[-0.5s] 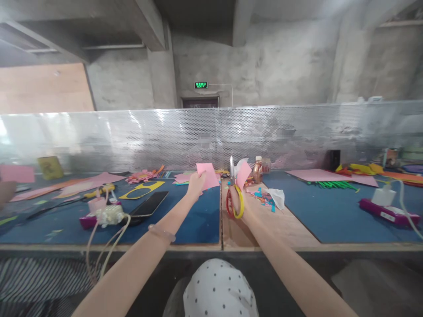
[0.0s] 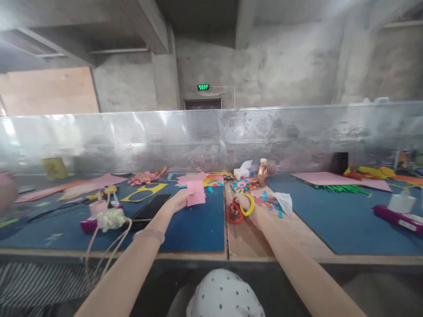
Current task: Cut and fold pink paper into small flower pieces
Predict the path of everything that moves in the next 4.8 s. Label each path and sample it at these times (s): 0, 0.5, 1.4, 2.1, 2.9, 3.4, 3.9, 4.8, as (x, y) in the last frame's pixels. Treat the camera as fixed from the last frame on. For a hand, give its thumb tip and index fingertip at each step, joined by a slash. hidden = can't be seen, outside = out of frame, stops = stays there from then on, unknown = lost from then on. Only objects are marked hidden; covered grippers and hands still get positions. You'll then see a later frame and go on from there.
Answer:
scissors with red and yellow handles: (239, 203) (232, 200) (228, 202) (226, 208) stops
small pink paper square: (196, 193) (205, 202) (205, 203) (208, 205) (212, 174) (218, 191) (219, 196) (221, 193)
left hand: (198, 195)/(202, 192) (205, 202)/(212, 195) (207, 202)/(209, 195) (206, 207)/(211, 199) (214, 175)/(214, 174) (220, 193)/(220, 186) (215, 189)/(219, 192) (220, 193)/(220, 185)
right hand: (224, 195)/(221, 194) (226, 192)/(225, 195) (228, 199)/(231, 203) (236, 203)/(227, 202) (181, 232)/(165, 216) (217, 201)/(216, 182) (222, 194)/(223, 193) (224, 194)/(232, 197)

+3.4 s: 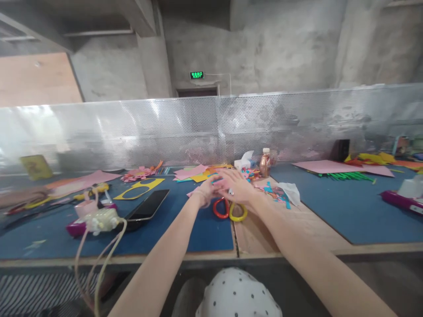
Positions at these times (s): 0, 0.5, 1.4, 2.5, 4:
right hand: (222, 194)/(219, 175) (226, 186)/(227, 186) (229, 187)/(237, 189) (231, 183)/(228, 182) (231, 184)/(229, 182)

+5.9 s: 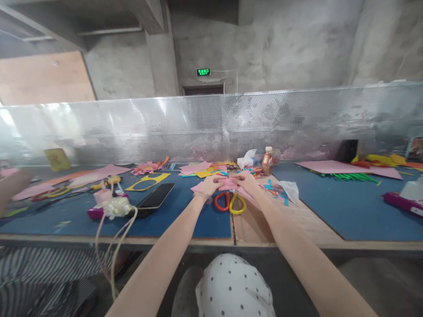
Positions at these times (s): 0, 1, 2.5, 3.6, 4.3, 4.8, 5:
small pink paper square: (228, 184) (229, 184) (228, 174) (228, 173) (228, 175) (230, 177) (230, 178)
left hand: (225, 184)/(227, 178) (224, 183)/(227, 178) (223, 175)/(222, 170) (224, 174)/(222, 171) (225, 175)/(223, 172) (227, 177)/(225, 176) (228, 179)/(226, 178)

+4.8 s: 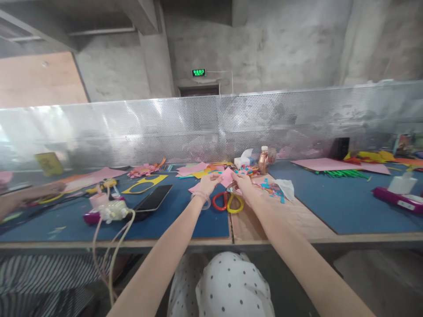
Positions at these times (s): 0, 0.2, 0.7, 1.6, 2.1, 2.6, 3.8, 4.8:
left hand: (224, 177)/(222, 176) (225, 179)/(223, 178) (223, 182)/(223, 182) (226, 186)/(224, 187) (227, 184)/(223, 187) (225, 184)/(227, 183) (226, 181)/(225, 183) (227, 184)/(225, 187)

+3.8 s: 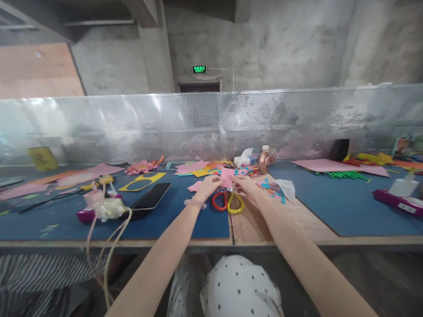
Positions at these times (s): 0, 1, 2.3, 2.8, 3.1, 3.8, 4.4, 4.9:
small pink paper square: (227, 178) (229, 181) (224, 174) (224, 175) (226, 178) (227, 177) (218, 170) (220, 173)
left hand: (226, 180)/(225, 182) (228, 184)/(225, 186) (222, 178)/(221, 180) (223, 178)/(222, 181) (226, 181)/(223, 184) (221, 177)/(220, 177) (216, 173)/(216, 175) (218, 176)/(217, 176)
right hand: (229, 176)/(231, 182) (231, 177)/(234, 177) (227, 178)/(228, 182) (229, 180)/(231, 181) (225, 177)/(227, 174) (237, 178)/(234, 176) (237, 197)/(236, 196) (235, 188)/(233, 184)

